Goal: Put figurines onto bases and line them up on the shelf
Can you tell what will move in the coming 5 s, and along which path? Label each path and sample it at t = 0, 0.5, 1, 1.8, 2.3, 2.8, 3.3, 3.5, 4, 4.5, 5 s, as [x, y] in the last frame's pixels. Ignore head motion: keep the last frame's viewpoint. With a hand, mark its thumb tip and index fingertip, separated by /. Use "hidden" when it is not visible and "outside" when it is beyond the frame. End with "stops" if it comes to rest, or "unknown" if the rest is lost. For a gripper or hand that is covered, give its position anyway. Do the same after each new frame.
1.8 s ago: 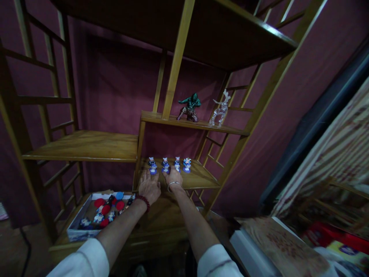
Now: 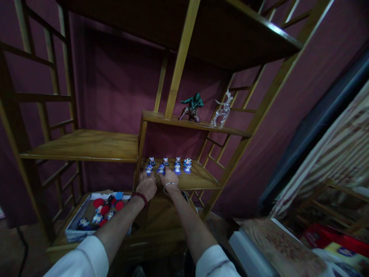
right hand: [160, 174]/[164, 168] [160, 173]/[164, 169] [161, 173]/[164, 170] [161, 173]/[164, 168] [179, 174]/[183, 166] [176, 172]/[179, 168] [173, 172]/[176, 167] [172, 172]/[175, 168] [171, 173]/[175, 168] [172, 173]/[176, 168] [187, 173]/[194, 170]

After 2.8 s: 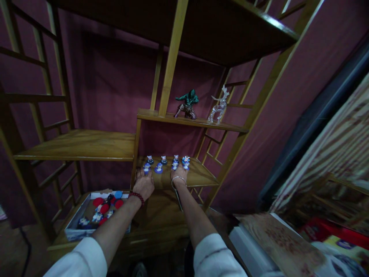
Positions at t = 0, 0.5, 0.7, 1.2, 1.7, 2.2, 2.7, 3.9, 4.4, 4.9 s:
right hand: [174, 169]/[176, 166] [171, 169]/[174, 165] [169, 170]/[173, 166] [169, 170]/[172, 166] [170, 170]/[174, 166] [184, 170]/[191, 167] [183, 169]/[188, 168] stops

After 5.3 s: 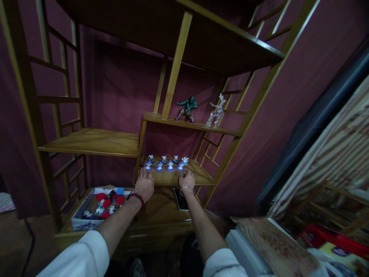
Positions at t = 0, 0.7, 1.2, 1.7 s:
left hand: [152, 179]/[150, 172] [135, 218]/[142, 197] [117, 232]/[124, 212] [110, 241]/[115, 225]
right hand: [183, 175]/[184, 170] [160, 187]/[158, 182] [136, 209]/[133, 205] [124, 220]/[121, 216]

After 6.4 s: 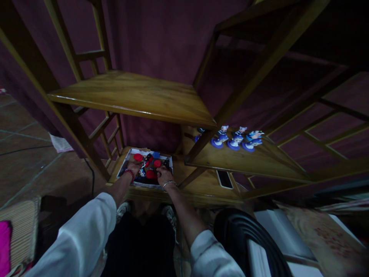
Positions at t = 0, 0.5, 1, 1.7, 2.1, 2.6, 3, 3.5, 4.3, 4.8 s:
black and white figurine: [142, 172] [142, 172] [144, 168] [150, 165] [153, 167] [153, 167] [155, 168] [156, 169] [161, 168] [161, 168]
right hand: [159, 174]/[156, 171] [159, 174]/[156, 170] [159, 174]/[156, 171] [158, 171]/[155, 167] [159, 168]/[157, 164] [156, 169]/[156, 165] [158, 170]/[157, 164] [159, 169]/[157, 166] [159, 171]/[158, 162] [160, 171]/[158, 162]

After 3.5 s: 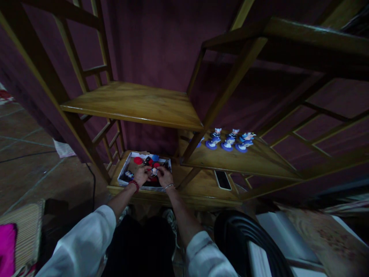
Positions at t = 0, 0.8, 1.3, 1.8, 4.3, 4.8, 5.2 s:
black and white figurine: [155, 172] [159, 170] [160, 170] [159, 170] [159, 176] [161, 181] [162, 188]
left hand: [152, 172]/[153, 169] [152, 173]/[154, 171] [147, 175]/[150, 175] [142, 179]/[143, 179] unknown
right hand: [158, 171]/[156, 169] [157, 173]/[157, 165] [159, 173]/[157, 165] [159, 173]/[158, 166] [158, 180]/[158, 168] [160, 184]/[159, 172] [160, 188]/[161, 177]

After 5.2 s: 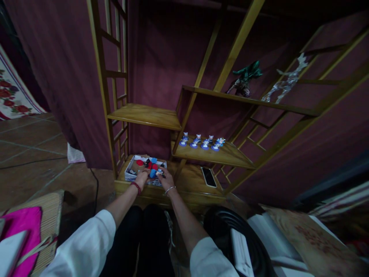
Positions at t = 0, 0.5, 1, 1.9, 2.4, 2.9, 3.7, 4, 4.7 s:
black and white figurine: [160, 173] [158, 178] [155, 182] [146, 180] [144, 179] stops
light blue round base: [153, 174] [151, 181] [149, 185] [141, 188] [140, 187] [139, 185] stops
left hand: [151, 172]/[154, 172] [149, 180]/[151, 175] [146, 185]/[147, 181] [140, 186]/[140, 181] [140, 184]/[139, 180] [137, 186]/[138, 181] [135, 185]/[135, 182] stops
right hand: [158, 174]/[159, 167] [156, 181]/[157, 174] [153, 184]/[155, 178] [144, 184]/[146, 178] [141, 182]/[143, 175] [142, 180]/[144, 174] [141, 181]/[143, 175] [140, 181]/[141, 174] [142, 182]/[144, 175]

